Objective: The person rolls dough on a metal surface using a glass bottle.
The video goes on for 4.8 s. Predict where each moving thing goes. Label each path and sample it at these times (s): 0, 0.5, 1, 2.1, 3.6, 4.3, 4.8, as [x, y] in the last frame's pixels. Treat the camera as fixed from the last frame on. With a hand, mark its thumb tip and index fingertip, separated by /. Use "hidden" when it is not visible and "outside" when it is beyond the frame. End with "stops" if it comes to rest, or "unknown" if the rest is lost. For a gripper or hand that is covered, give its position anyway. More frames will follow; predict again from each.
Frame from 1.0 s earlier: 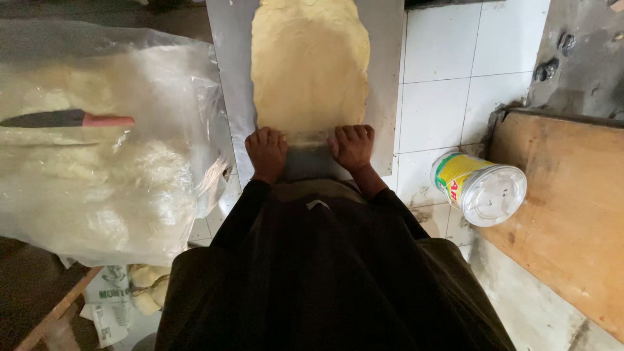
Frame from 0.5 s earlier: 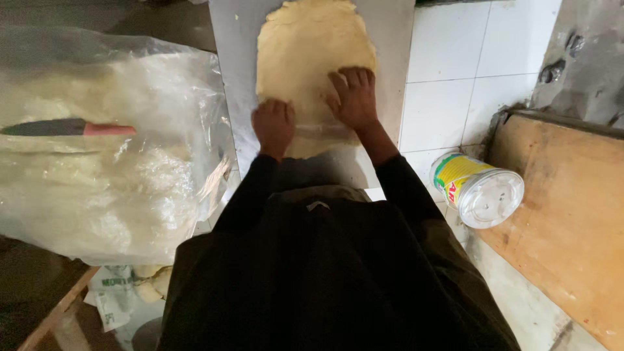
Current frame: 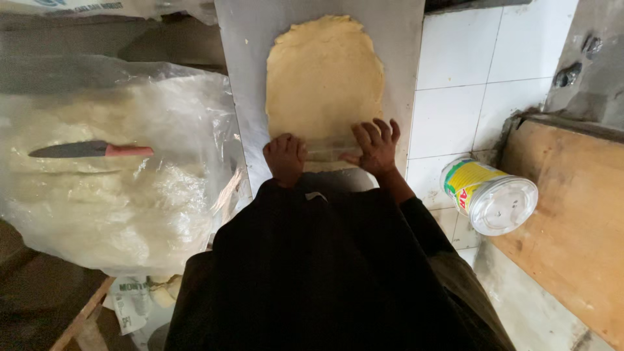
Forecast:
clear glass bottle: [330, 151] [331, 143] [343, 128] [318, 168] [305, 66] [309, 7] [346, 139]
left hand: [304, 143]/[298, 139] [312, 139]/[307, 131] [332, 124]/[329, 115] [302, 171]/[291, 160] [275, 59]/[267, 52] outside [327, 148]/[312, 130]
right hand: [339, 154]/[356, 125] [346, 148]/[356, 122] [368, 130]/[379, 115] [337, 175]/[342, 149] [323, 73]/[340, 44] outside [362, 146]/[382, 120]

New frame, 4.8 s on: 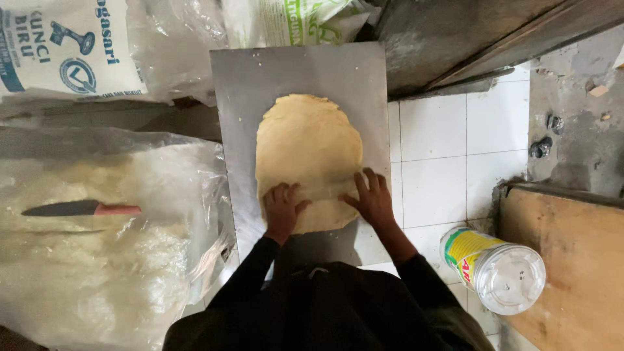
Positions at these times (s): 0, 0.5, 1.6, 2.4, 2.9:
clear glass bottle: [326, 191] [321, 113] [325, 188] [289, 126] [285, 86]
left hand: [309, 200]/[295, 184] [296, 105]/[291, 101] [296, 197]/[288, 186] [246, 126]/[246, 125] unknown
right hand: [342, 197]/[357, 173] [352, 102]/[358, 97] [317, 203]/[323, 176] [311, 96]/[319, 98] [297, 66]/[311, 61]

